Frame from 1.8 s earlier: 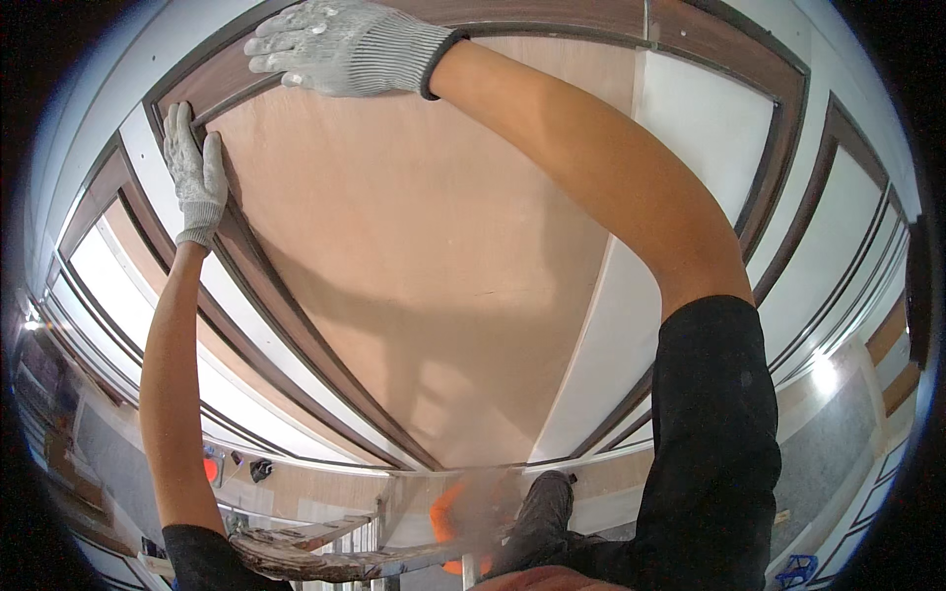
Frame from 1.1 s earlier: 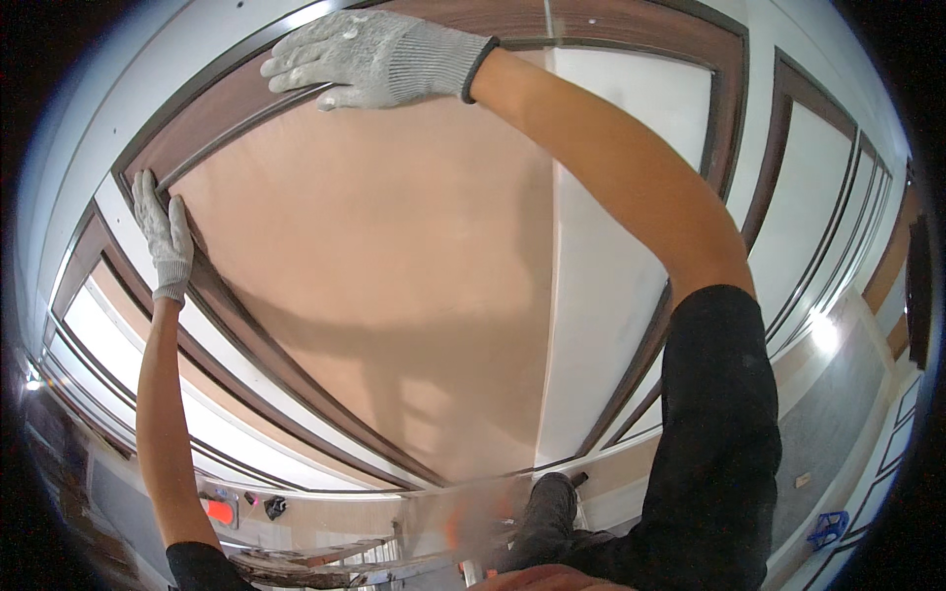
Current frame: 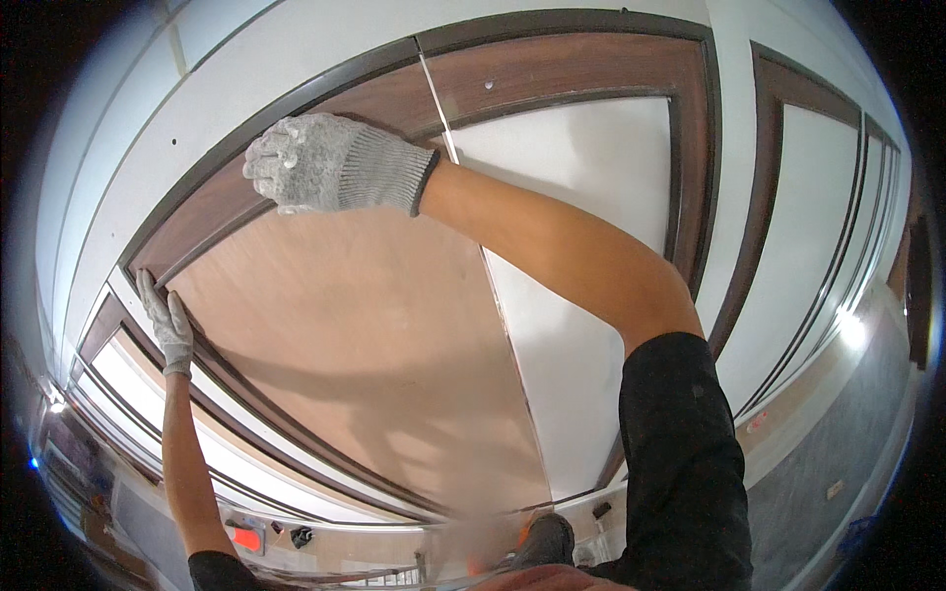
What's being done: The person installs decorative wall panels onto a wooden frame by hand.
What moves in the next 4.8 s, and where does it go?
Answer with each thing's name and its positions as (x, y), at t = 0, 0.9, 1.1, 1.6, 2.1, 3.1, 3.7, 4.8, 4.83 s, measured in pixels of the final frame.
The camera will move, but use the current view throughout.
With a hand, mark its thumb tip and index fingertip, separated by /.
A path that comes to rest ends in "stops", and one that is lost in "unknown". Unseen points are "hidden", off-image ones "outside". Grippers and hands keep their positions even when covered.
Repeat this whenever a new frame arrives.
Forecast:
large plywood wall panel with dark brown trim: (362, 328) (358, 330) (337, 332) (302, 337) (271, 335) (274, 361) (240, 324) (325, 306) (325, 305)
right hand: (286, 204)/(273, 178) (296, 201)/(286, 170) (286, 211)/(263, 179) (335, 184)/(288, 162) (390, 175)/(351, 165) (365, 181)/(323, 179) (348, 196)/(310, 195) (323, 202)/(293, 188) (322, 202)/(290, 188)

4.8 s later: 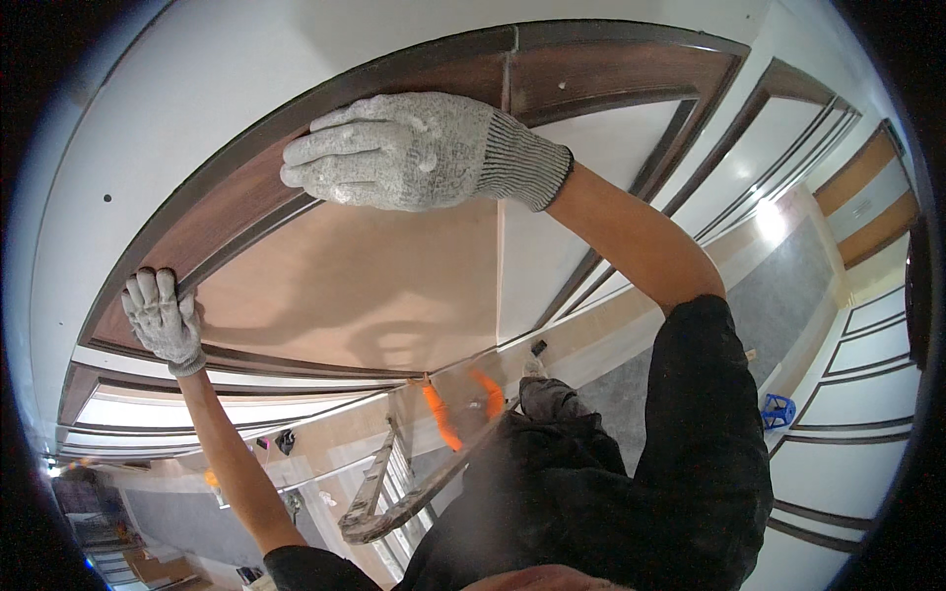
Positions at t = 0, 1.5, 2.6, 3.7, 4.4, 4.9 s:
large plywood wall panel with dark brown trim: (362, 281) (384, 293) (384, 300) (407, 299) (368, 329) (317, 340)
left hand: (184, 284)/(160, 262) (264, 235)/(259, 192) (265, 223)/(252, 187) (284, 222)/(285, 179) (326, 183)/(364, 146) (221, 271)/(230, 193)
right hand: (354, 187)/(306, 177) (296, 191)/(335, 180) (289, 211)/(305, 181) (307, 207)/(343, 197) (335, 179)/(360, 170) (354, 151)/(406, 140)

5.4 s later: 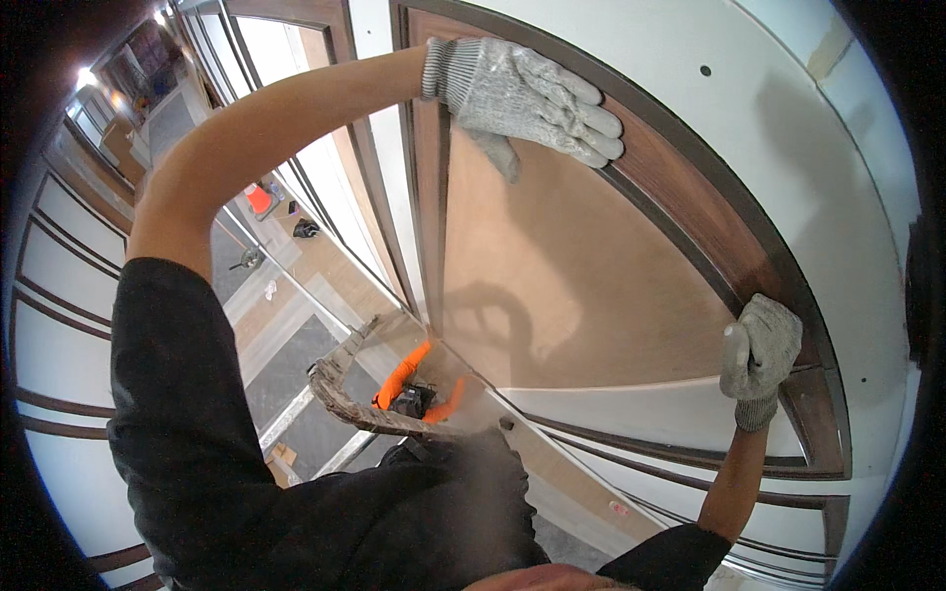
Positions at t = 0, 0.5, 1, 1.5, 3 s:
large plywood wall panel with dark brown trim: (554, 281) (513, 267) (483, 227) (474, 213) (520, 248)
left hand: (510, 183)/(602, 163) (537, 181)/(615, 161) (492, 4)/outside (490, 20)/outside (439, 196)/(434, 176)
right hand: (727, 326)/(742, 341) (579, 217)/(627, 233) (584, 226)/(631, 235) (591, 229)/(636, 235) (617, 253)/(608, 210)

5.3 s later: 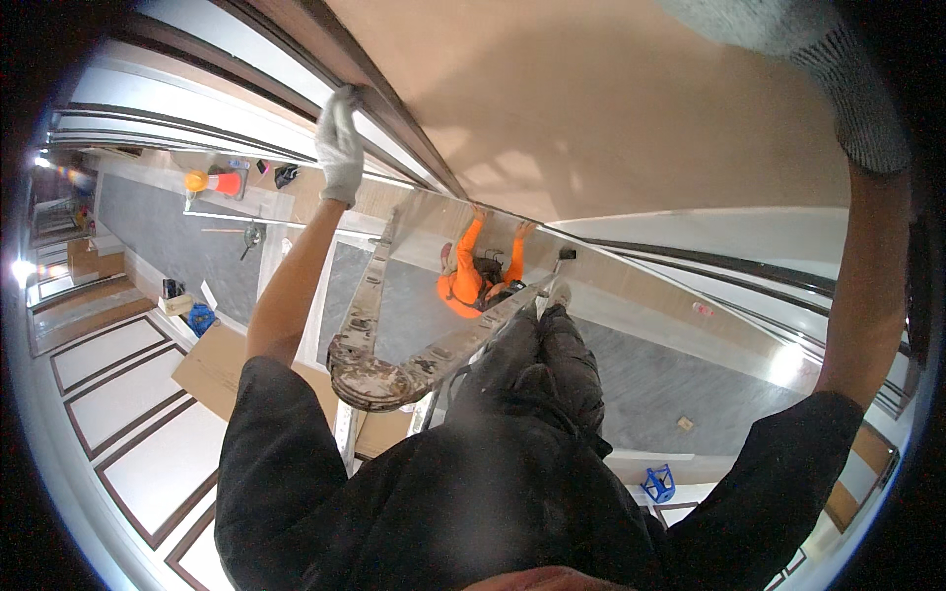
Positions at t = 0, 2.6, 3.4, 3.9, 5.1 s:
large plywood wall panel with dark brown trim: (569, 118) (535, 22) (592, 72) (606, 97) (601, 89)
left hand: (346, 105)/(349, 88) (376, 154)/(391, 144) (391, 111)/(417, 106) (381, 117)/(390, 111) (370, 116)/(388, 112)

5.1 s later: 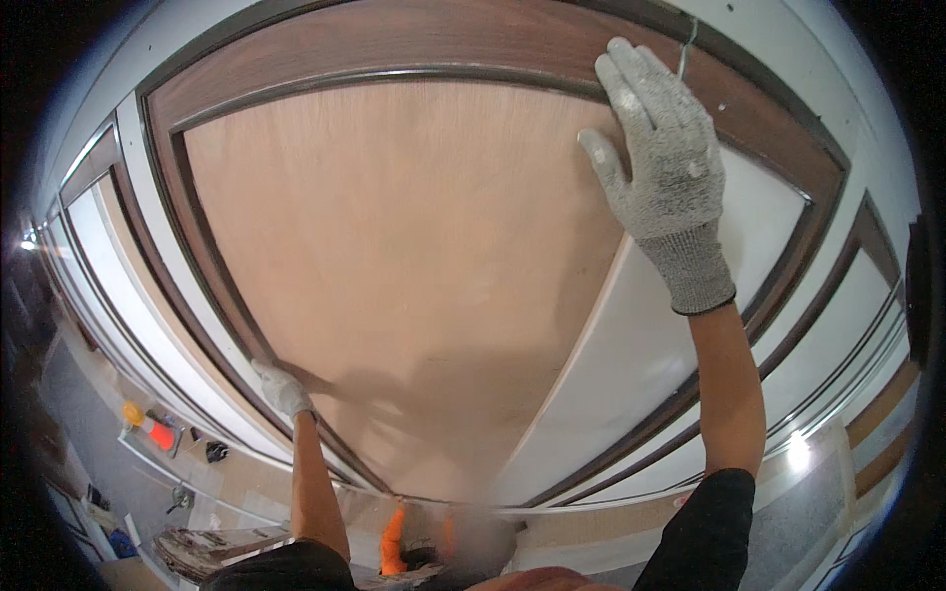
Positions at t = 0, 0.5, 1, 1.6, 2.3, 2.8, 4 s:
large plywood wall panel with dark brown trim: (399, 288) (437, 297) (474, 298) (480, 329) (457, 328) (465, 325) (411, 344)
left hand: (254, 361)/(276, 369) (207, 266)/(203, 263) (234, 167)/(191, 161) (472, 112)/(395, 83) (627, 165)/(584, 98) (677, 177)/(680, 134) (679, 191)/(641, 125)
right hand: (601, 135)/(608, 67) (619, 139)/(659, 81) (637, 127)/(671, 81) (624, 134)/(653, 77) (658, 145)/(657, 80) (678, 144)/(664, 74) (684, 142)/(659, 74)

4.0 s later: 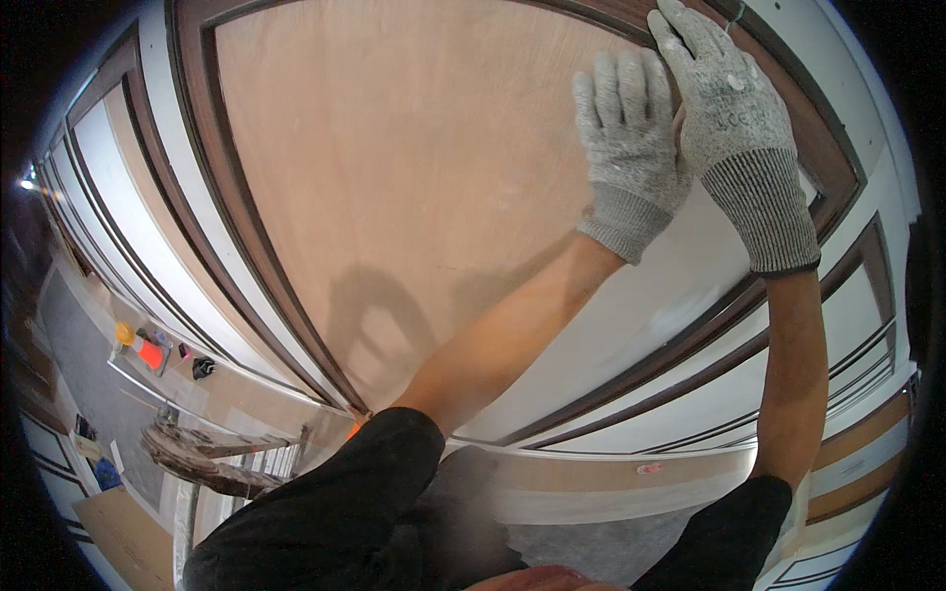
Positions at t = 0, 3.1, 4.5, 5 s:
large plywood wall panel with dark brown trim: (406, 229) (426, 230) (452, 213) (441, 219)
left hand: (685, 132)/(654, 62) (304, 328)/(328, 325) (304, 27)/(242, 17) (287, 2)/outside

